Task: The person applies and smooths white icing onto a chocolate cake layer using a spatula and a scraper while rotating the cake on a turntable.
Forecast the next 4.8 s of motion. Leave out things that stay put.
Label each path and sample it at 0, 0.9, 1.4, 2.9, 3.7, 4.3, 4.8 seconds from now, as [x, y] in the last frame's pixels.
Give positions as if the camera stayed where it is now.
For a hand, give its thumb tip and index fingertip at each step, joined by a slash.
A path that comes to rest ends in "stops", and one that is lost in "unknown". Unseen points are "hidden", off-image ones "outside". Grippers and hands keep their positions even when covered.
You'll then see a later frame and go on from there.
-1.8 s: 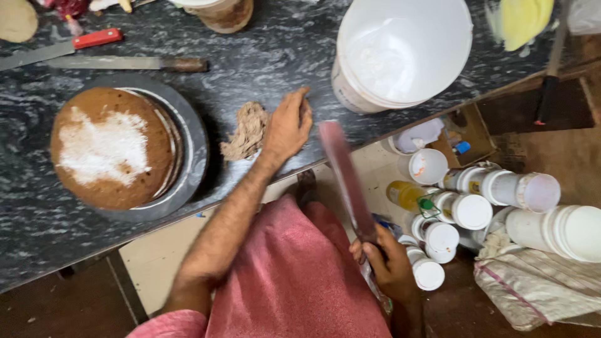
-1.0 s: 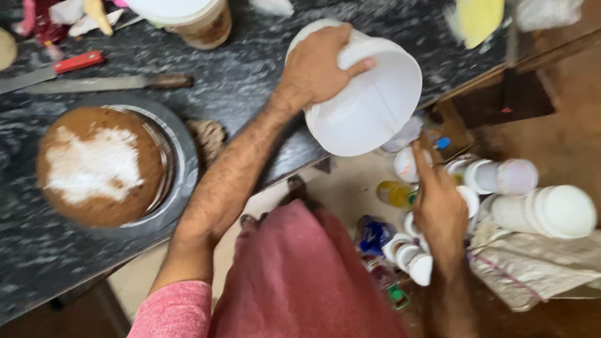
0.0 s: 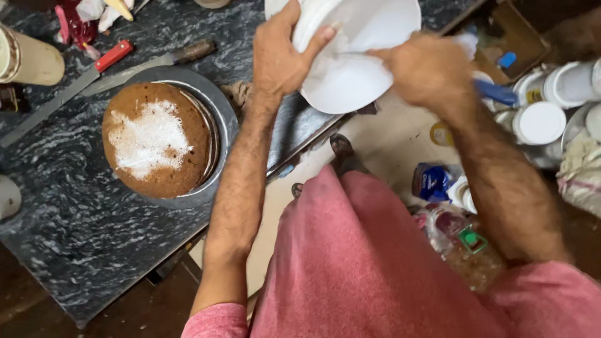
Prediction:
white plastic icing bucket: [347, 45] [345, 32] [340, 31] [342, 27] [316, 23] [283, 32] [283, 2]
blue-handled icing spatula: [380, 56] [354, 90] [373, 80] [373, 99] [366, 122] [418, 131] [398, 121]
left hand: [333, 29]/[313, 17] [346, 57]/[300, 56] [343, 62]/[302, 61] [343, 57]/[303, 63] [337, 53]/[296, 57] [345, 47]/[311, 50] [350, 34]/[312, 42]
right hand: [392, 79]/[358, 61] [353, 104]/[334, 79] [378, 106]/[360, 77] [370, 104]/[360, 77] [368, 121]/[358, 100] [464, 163]/[437, 137] [400, 126]/[390, 106]

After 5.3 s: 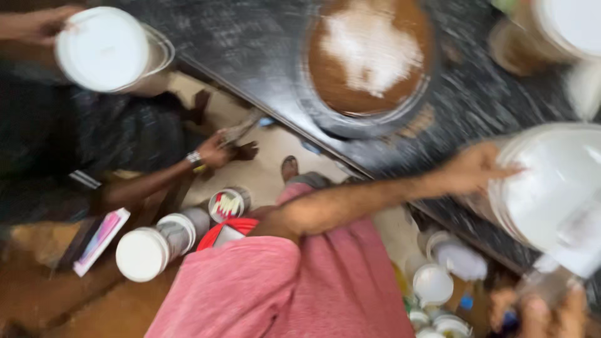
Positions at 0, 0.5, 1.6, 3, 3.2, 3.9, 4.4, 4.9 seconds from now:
white plastic icing bucket: [545, 188] [589, 195] stops
blue-handled icing spatula: [549, 268] [508, 292] [479, 133] [451, 131] [457, 130] [464, 131] [478, 123] [474, 124]
round layered chocolate cake: [370, 52] [370, 52] [370, 52] [386, 71] [386, 69] [395, 71] [392, 69] [388, 70]
dark grey cake turntable: [366, 70] [366, 70] [366, 70] [377, 78] [375, 76] [384, 77] stops
left hand: [517, 173]/[508, 169] [417, 192]/[415, 196] [341, 114]/[343, 103] [363, 146]/[365, 121] [359, 140]/[353, 112] [365, 148]/[363, 124] [360, 142]/[355, 118] [363, 140]/[356, 114]
right hand: [525, 289]/[540, 264] [453, 202]/[463, 177] [498, 174]/[505, 137] [447, 173]/[444, 139] [451, 173]/[455, 142] [455, 173]/[450, 139] [463, 166]/[464, 133] [463, 175]/[467, 142]

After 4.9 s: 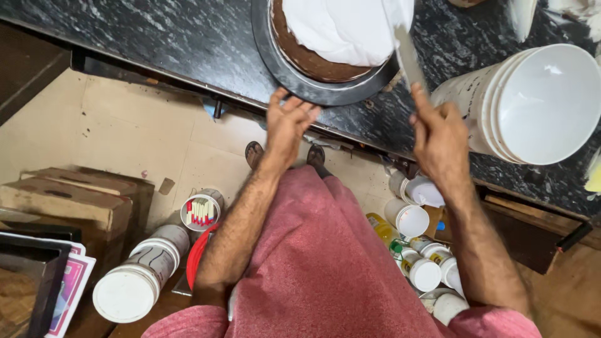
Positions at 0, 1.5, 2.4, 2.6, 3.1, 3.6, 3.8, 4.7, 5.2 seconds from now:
blue-handled icing spatula: [411, 68] [366, 87] [360, 84] [413, 62] [411, 70] [397, 75] [384, 83] [376, 86] [350, 91]
round layered chocolate cake: [338, 28] [342, 39] [342, 37] [335, 39] [336, 43] [336, 40] [349, 38] [344, 43] [359, 35]
dark grey cake turntable: [327, 38] [330, 48] [331, 47] [328, 49] [330, 50] [326, 46] [336, 45] [333, 50] [344, 51]
left hand: [310, 111]/[292, 86] [328, 130]/[317, 104] [328, 130]/[317, 105] [308, 120]/[297, 92] [303, 121]/[283, 92] [305, 123]/[289, 94] [316, 125]/[314, 105] [287, 105]/[273, 74] [314, 128]/[309, 106]
right hand: [413, 119]/[410, 87] [379, 130]/[375, 99] [374, 125]/[370, 95] [409, 110]/[404, 76] [409, 116]/[404, 84] [398, 116]/[396, 84] [389, 125]/[380, 92] [381, 132]/[382, 100] [364, 136]/[364, 104]

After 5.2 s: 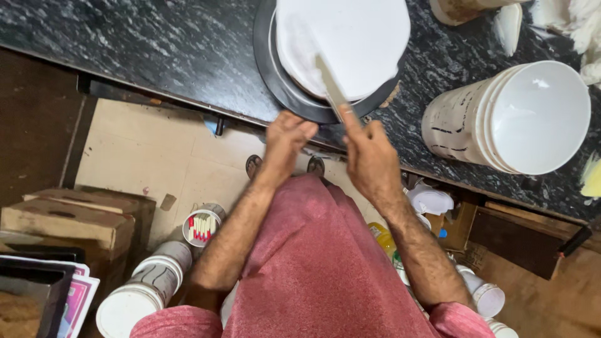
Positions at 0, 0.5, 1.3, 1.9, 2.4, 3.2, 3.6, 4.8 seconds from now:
white plastic icing bucket: [512, 118] [512, 118] [512, 118] [512, 118] [512, 118] [553, 128] [569, 134] [507, 123]
blue-handled icing spatula: [336, 94] [396, 64] [397, 66] [349, 83] [457, 97] [505, 241] [504, 164] [446, 191]
round layered chocolate cake: [342, 39] [330, 24] [324, 28] [330, 37] [334, 33] [391, 30] stops
dark grey cake turntable: [329, 54] [323, 38] [315, 38] [320, 45] [323, 42] [377, 44] stops
left hand: [304, 131]/[299, 110] [250, 36]/[257, 44] [236, 24]/[248, 32] [328, 143]/[317, 115] [322, 134]/[313, 104] [501, 88]/[478, 79] [505, 140]/[499, 106] [478, 141]/[460, 107]
right hand: [352, 138]/[350, 106] [397, 108]/[401, 78] [398, 110]/[401, 82] [357, 128]/[357, 98] [442, 140]/[458, 111] [505, 293]/[517, 261] [495, 194]/[502, 165] [460, 222]/[450, 197]

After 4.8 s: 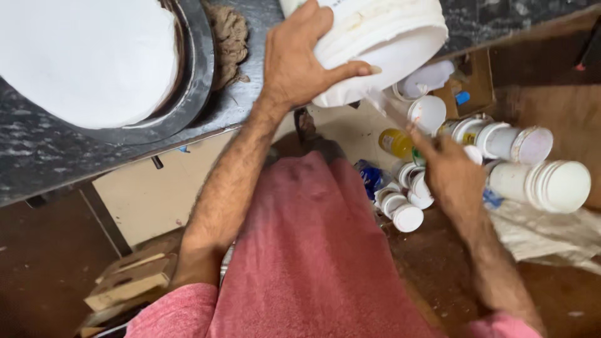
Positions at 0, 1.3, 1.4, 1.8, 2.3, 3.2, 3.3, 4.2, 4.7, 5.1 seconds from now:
white plastic icing bucket: [371, 45] [266, 79] [266, 79] [266, 79] [266, 79] [266, 79] [266, 79] [266, 79] [355, 1] [329, 1]
blue-handled icing spatula: [402, 122] [103, 53] [102, 43] [100, 39] [109, 32] [131, 41] [158, 68] [582, 63] [427, 24] [349, 72]
round layered chocolate cake: [86, 52] [47, 111] [55, 110] [70, 110] [110, 83] [137, 59] [136, 63] [69, 51] stops
dark grey cake turntable: [115, 61] [65, 108] [70, 106] [79, 106] [118, 81] [144, 59] [143, 64] [97, 59] stops
left hand: [378, 68]/[336, 31] [166, 94]/[171, 84] [165, 92]/[175, 81] [167, 100]/[177, 88] [195, 91]/[207, 85] [198, 75]/[207, 66] [191, 74]/[199, 66] outside [391, 16]/outside [295, 12]/[256, 7]
right hand: [430, 154]/[407, 129] [81, 48]/[81, 45] [87, 42]/[86, 39] [95, 49]/[101, 53] [132, 70]/[130, 71] [151, 70]/[138, 69] [158, 73]/[143, 70] [521, 111]/[546, 49] [437, 73]/[425, 29] [351, 90]/[350, 56]

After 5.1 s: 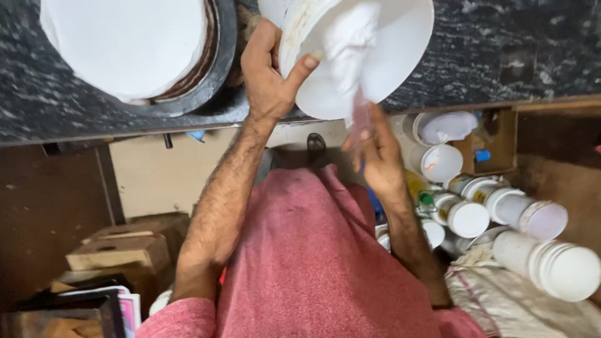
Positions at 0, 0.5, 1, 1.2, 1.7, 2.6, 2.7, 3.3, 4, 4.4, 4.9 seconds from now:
white plastic icing bucket: [355, 52] [356, 53] [355, 63] [379, 63] [417, 43] stops
blue-handled icing spatula: [361, 113] [374, 167] [363, 157] [369, 190] [446, 110] [144, 43] [127, 5] outside [194, 24] [323, 54] [550, 108]
round layered chocolate cake: [127, 39] [127, 39] [127, 39] [127, 39] [127, 39] [155, 19] [151, 26] [176, 15] outside outside outside
dark grey cake turntable: [148, 49] [148, 49] [148, 49] [148, 49] [172, 30] [159, 29] [152, 34] [175, 25] [196, 8] outside [183, 4]
left hand: [327, 59]/[293, 47] [335, 63]/[298, 48] [348, 103]/[309, 66] [343, 65]/[305, 52] [256, 89]/[258, 69] [214, 70]/[224, 61] [209, 68]/[212, 61] [218, 71]/[229, 66] [207, 43]/[225, 46] [180, 45]/[204, 43] [310, 9]/[324, 33]
right hand: [361, 129]/[364, 99] [401, 217]/[381, 177] [388, 181]/[369, 154] [376, 204]/[371, 174] [440, 152]/[443, 98] [120, 31]/[130, 25] [120, 11]/[130, 8] [151, 18]/[153, 13] [195, 31]/[183, 22] [223, 29]/[197, 11] [514, 139]/[546, 90]

